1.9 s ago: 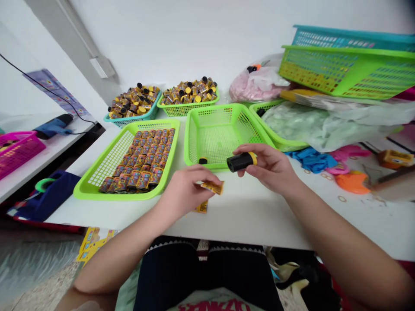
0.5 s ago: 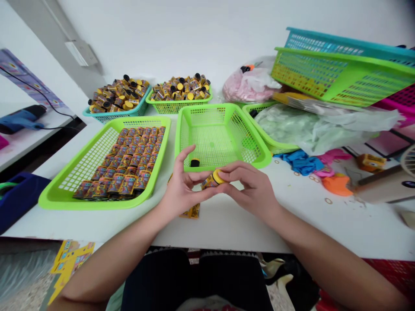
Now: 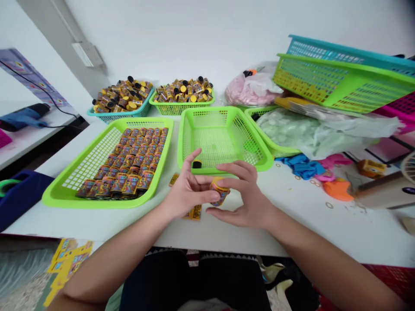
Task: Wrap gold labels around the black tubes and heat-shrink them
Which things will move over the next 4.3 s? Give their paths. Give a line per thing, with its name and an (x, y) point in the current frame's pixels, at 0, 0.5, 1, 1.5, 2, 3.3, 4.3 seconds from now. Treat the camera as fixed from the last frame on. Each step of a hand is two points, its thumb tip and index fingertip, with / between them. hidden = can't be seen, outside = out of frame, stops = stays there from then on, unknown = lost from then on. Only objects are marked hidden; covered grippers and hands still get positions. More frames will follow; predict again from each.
black tube with yellow cap: (219, 191) (159, 194) (83, 185) (81, 190) stops
gold printed sleeve label: (219, 194) (157, 199) (84, 186) (81, 190) stops
black tube with yellow cap: (197, 165) (197, 165) (201, 158) (234, 159) (226, 168) (229, 166) (225, 170)
gold printed sleeve label: (194, 212) (194, 212) (194, 212) (191, 207) (190, 205) (218, 186) (215, 180)
left hand: (219, 195)/(198, 149) (161, 205)/(159, 188) (95, 181)/(97, 170) (186, 229)/(198, 217) (178, 222)/(197, 210) (220, 194)/(218, 167) (207, 183)/(206, 154)
right hand: (213, 205)/(216, 184) (198, 167)/(197, 147) (198, 157)/(198, 150) (233, 165)/(239, 149) (227, 174)/(231, 158) (233, 167)/(229, 153) (225, 169)/(221, 161)

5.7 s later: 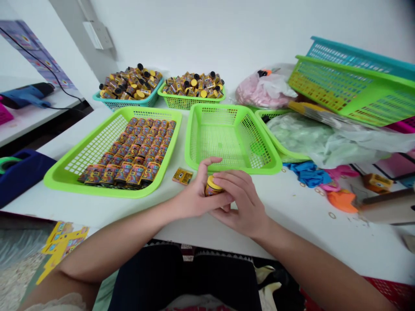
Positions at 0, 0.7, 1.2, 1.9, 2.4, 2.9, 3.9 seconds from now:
black tube with yellow cap: (214, 187) (118, 173) hidden hidden hidden hidden hidden
gold printed sleeve label: (213, 191) (117, 179) hidden hidden hidden hidden hidden
left hand: (233, 197)/(221, 159) (130, 175)/(125, 168) (92, 162)/(91, 157) (61, 200)/(53, 193) (59, 201)/(65, 190) (50, 193)/(35, 180) unknown
right hand: (211, 199)/(211, 180) (218, 178)/(223, 162) (225, 189)/(221, 183) (224, 223)/(225, 197) (228, 220)/(227, 199) (160, 174)/(165, 168) outside

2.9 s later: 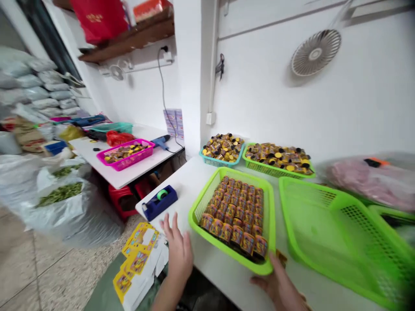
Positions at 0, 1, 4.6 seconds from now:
green basket with rows of labeled tubes: (235, 216) (142, 190) (122, 154)
left hand: (189, 228)/(179, 212) (42, 279)/(92, 230) (101, 154)/(109, 155)
right hand: (267, 250)/(258, 237) (207, 210)/(199, 207) unknown

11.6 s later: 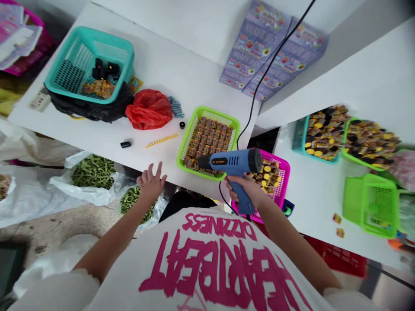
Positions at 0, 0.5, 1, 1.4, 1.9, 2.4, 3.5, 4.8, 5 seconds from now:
blue heat gun: (232, 162) (237, 163) (250, 170) (222, 158) (263, 174) (229, 163) (243, 168) (274, 180) (267, 179)
left hand: (166, 176)/(161, 164) (162, 184)/(158, 175) (173, 175)/(172, 165) (153, 182)/(144, 174) (189, 177)/(191, 166) (155, 190)/(148, 180) (169, 179)/(166, 172) (205, 175)/(210, 166) (188, 175)/(191, 165)
right hand: (227, 177)/(230, 180) (230, 179)/(235, 182) (242, 187)/(244, 189) (217, 176)/(222, 178) (251, 191)/(254, 194) (222, 181)/(227, 184) (235, 184)/(239, 188) (259, 194)/(262, 198) (256, 195)/(258, 198)

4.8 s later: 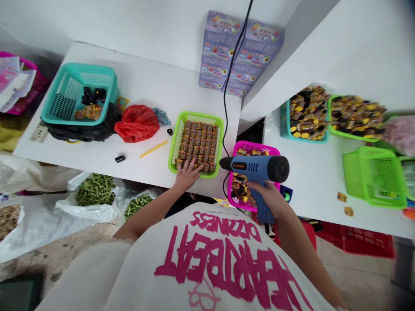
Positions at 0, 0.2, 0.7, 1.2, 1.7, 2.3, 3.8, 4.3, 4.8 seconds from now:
blue heat gun: (255, 167) (250, 167) (231, 168) (260, 172) (243, 174) (243, 175) (277, 183) (332, 212) (337, 213)
left hand: (198, 175)/(201, 166) (181, 177)/(183, 168) (162, 175)/(155, 167) (193, 168)/(194, 159) (176, 179)/(177, 170) (165, 169)/(156, 161) (201, 169)/(190, 156) (216, 172)/(208, 162) (209, 160)/(211, 156)
right hand: (244, 183)/(248, 186) (242, 184)/(245, 187) (226, 184)/(231, 188) (247, 185)/(251, 192) (236, 189)/(240, 194) (237, 191)/(242, 196) (258, 194)/(262, 201) (296, 212)/(295, 210) (300, 215)/(297, 212)

